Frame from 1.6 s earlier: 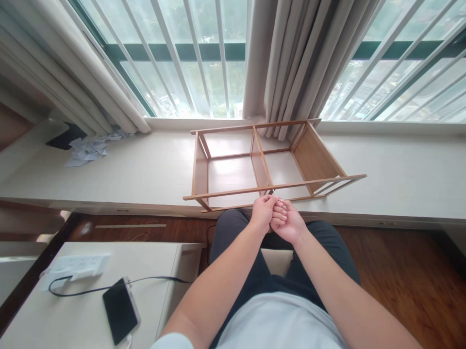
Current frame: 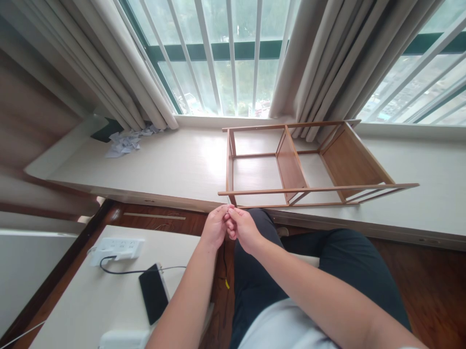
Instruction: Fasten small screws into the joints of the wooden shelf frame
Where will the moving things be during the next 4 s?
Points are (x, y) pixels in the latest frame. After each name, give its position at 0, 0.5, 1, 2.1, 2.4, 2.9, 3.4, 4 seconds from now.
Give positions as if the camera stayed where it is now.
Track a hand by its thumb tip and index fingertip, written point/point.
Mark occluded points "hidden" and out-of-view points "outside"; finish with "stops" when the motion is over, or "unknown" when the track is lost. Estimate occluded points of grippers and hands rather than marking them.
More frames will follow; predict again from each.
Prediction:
left hand: (232, 206)/(234, 207) (230, 202)/(230, 207) (229, 202)/(230, 205) (227, 200)/(230, 203) (228, 200)/(228, 203) (228, 200)/(228, 204) (233, 215)/(233, 219) (237, 212)/(235, 217)
right hand: (227, 209)/(228, 217) (224, 205)/(225, 213) (223, 203)/(224, 211) (222, 201)/(221, 210) (222, 203)/(224, 210) (223, 203)/(226, 210) (227, 218)/(227, 225) (231, 215)/(230, 219)

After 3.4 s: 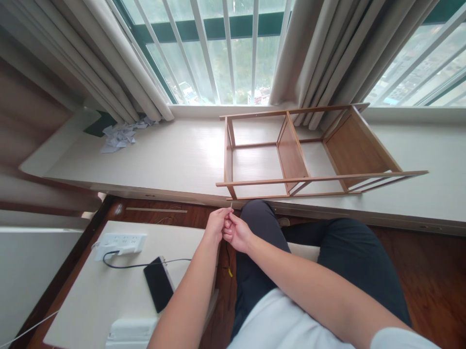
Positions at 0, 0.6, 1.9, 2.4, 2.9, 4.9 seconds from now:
right hand: (227, 211)/(227, 218) (231, 208)/(231, 212) (230, 207)/(227, 207) stops

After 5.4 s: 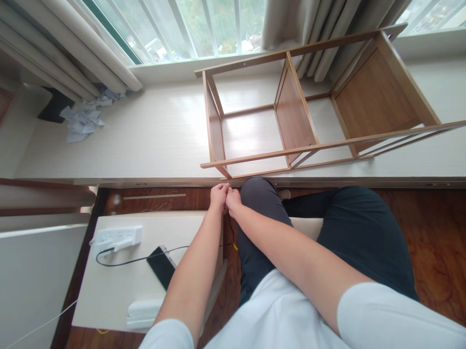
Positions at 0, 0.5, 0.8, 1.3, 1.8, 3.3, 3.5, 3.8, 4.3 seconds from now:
small metal hex key: (228, 185) (228, 186) (228, 186) (228, 187) (228, 186) (227, 186) (227, 186) (222, 192) (264, 194)
left hand: (231, 183)/(230, 185) (231, 182)/(231, 185) (231, 182)/(230, 185) (231, 183)/(230, 186) (231, 183)/(229, 187) (232, 182)/(229, 187) (231, 182)/(229, 186) (224, 189)/(223, 190) (285, 172)/(287, 160)

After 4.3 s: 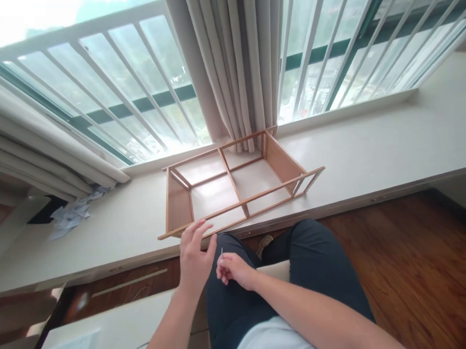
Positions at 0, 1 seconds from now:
wooden shelf frame: (234, 184) (213, 192)
small metal hex key: (221, 254) (294, 229)
left hand: (214, 236)/(215, 226) (201, 216)/(201, 209)
right hand: (217, 263)/(219, 269) (289, 233)/(289, 240)

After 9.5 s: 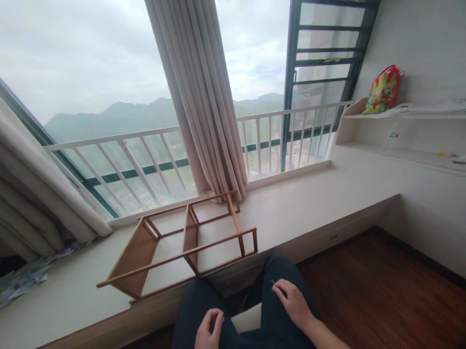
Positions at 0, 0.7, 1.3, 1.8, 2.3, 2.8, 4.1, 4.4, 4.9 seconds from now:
wooden shelf frame: (191, 240) (191, 240) (191, 240) (192, 236) (193, 235) (193, 236) (197, 232) (199, 230) (202, 228)
small metal hex key: (275, 285) (247, 247) (247, 239) (246, 234) (244, 233) (245, 233) (244, 235) (244, 235) (247, 244)
left hand: (228, 306)/(227, 314) (246, 246)/(246, 250) (245, 237)/(248, 245) (241, 233)/(245, 226) (242, 233)/(246, 227) (242, 234)/(246, 228) (241, 234)/(245, 227) (241, 234)/(245, 226) (246, 241)/(247, 244)
right hand: (273, 285)/(273, 294) (245, 246)/(243, 253) (246, 236)/(245, 243) (244, 231)/(244, 238) (245, 232)/(243, 238) (245, 233)/(243, 238) (244, 235)/(242, 238) (244, 235)/(242, 239) (247, 244)/(244, 250)

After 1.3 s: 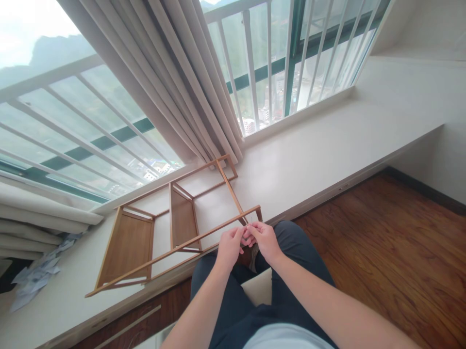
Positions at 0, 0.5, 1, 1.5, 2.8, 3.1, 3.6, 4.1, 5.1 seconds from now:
small metal hex key: (248, 226) (245, 219) (244, 217) (244, 216) (243, 218) (243, 218) (248, 231) (250, 226) (246, 228)
left hand: (245, 226)/(250, 231) (240, 218)/(243, 209) (240, 218)/(244, 209) (240, 218)/(244, 209) (240, 218)/(244, 208) (239, 220)/(243, 210) (247, 231)/(249, 231) (251, 223)/(251, 225) (248, 220)/(248, 221)

